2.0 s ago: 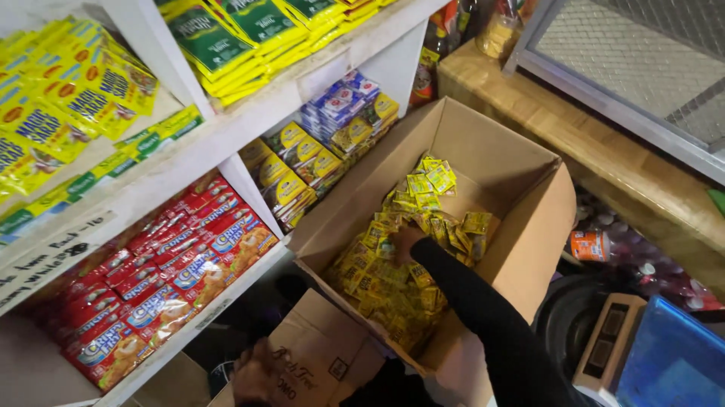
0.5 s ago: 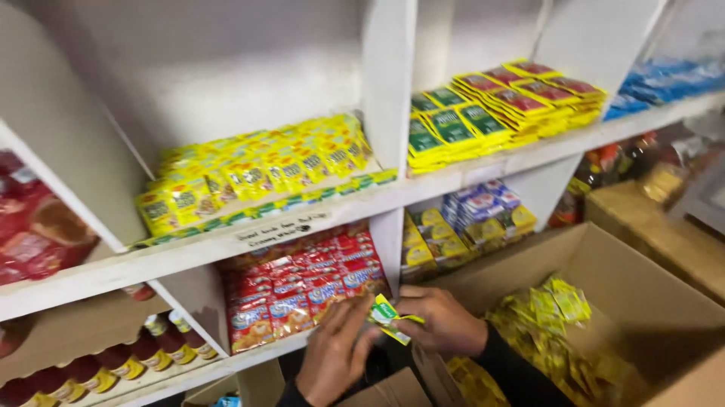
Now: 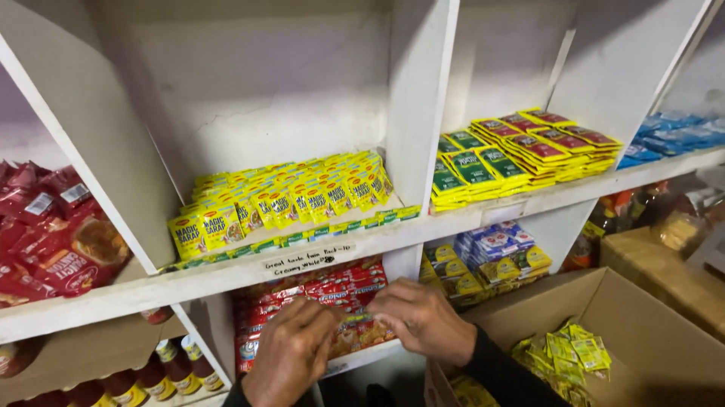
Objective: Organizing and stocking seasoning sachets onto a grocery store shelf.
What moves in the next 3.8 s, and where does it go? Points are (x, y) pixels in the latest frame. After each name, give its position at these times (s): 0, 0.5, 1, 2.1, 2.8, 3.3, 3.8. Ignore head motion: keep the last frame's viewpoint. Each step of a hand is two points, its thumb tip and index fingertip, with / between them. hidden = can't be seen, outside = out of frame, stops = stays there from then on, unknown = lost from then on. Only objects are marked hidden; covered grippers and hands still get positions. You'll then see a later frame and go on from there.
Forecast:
green and yellow Knorr sachet: (356, 318) (352, 208) (361, 215) (375, 220) stops
left hand: (333, 331)/(340, 318) (327, 214)/(328, 210) (353, 216)/(345, 212) (358, 223)/(354, 225) (473, 379)/(474, 370) (475, 401)/(475, 392) (475, 400)/(474, 388)
right hand: (379, 316)/(373, 310) (367, 200)/(362, 194) (371, 203)/(368, 200) (383, 214)/(382, 210) (520, 389)/(525, 387) outside/(502, 381) (513, 371)/(515, 370)

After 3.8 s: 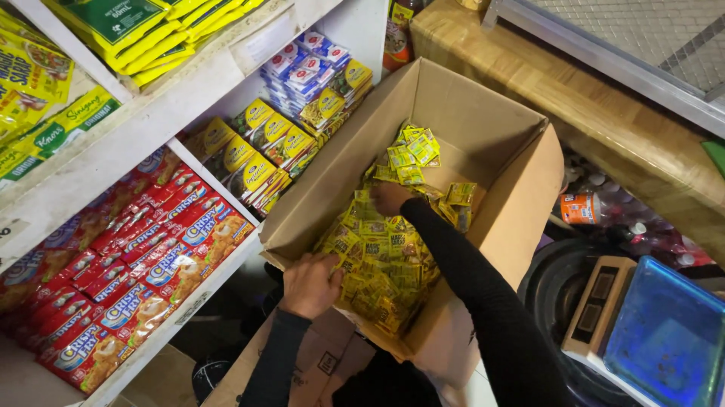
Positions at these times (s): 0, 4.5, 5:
left hand: (340, 271)/(337, 259) outside outside

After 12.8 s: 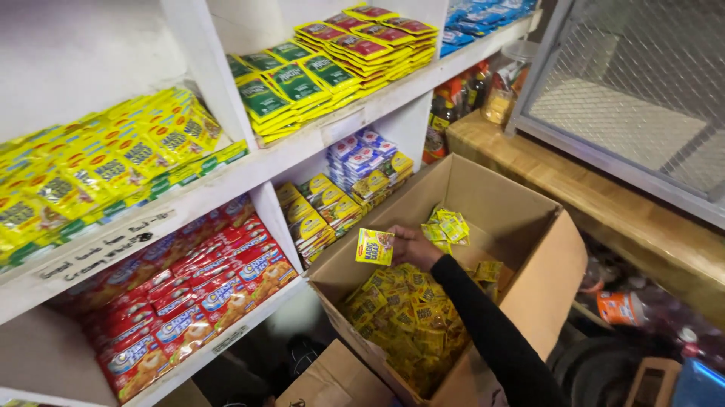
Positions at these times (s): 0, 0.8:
yellow Magic Sarap sachet: (375, 246) (276, 318)
right hand: (387, 238)/(384, 240) (292, 315)/(286, 312)

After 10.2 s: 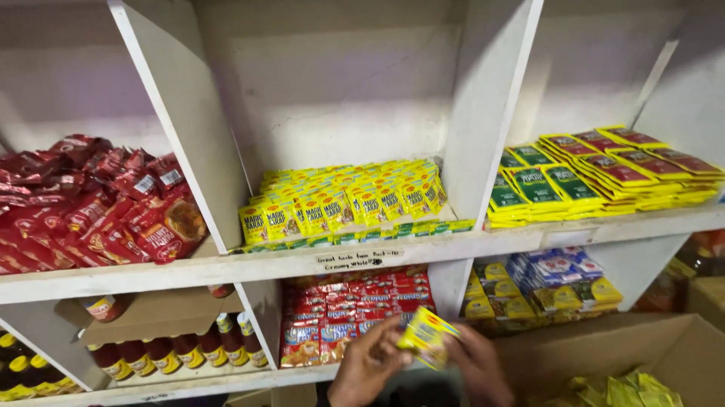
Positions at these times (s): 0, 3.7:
yellow Magic Sarap sachet: (428, 337) (281, 207)
left hand: (405, 352)/(399, 321) (290, 202)/(284, 201)

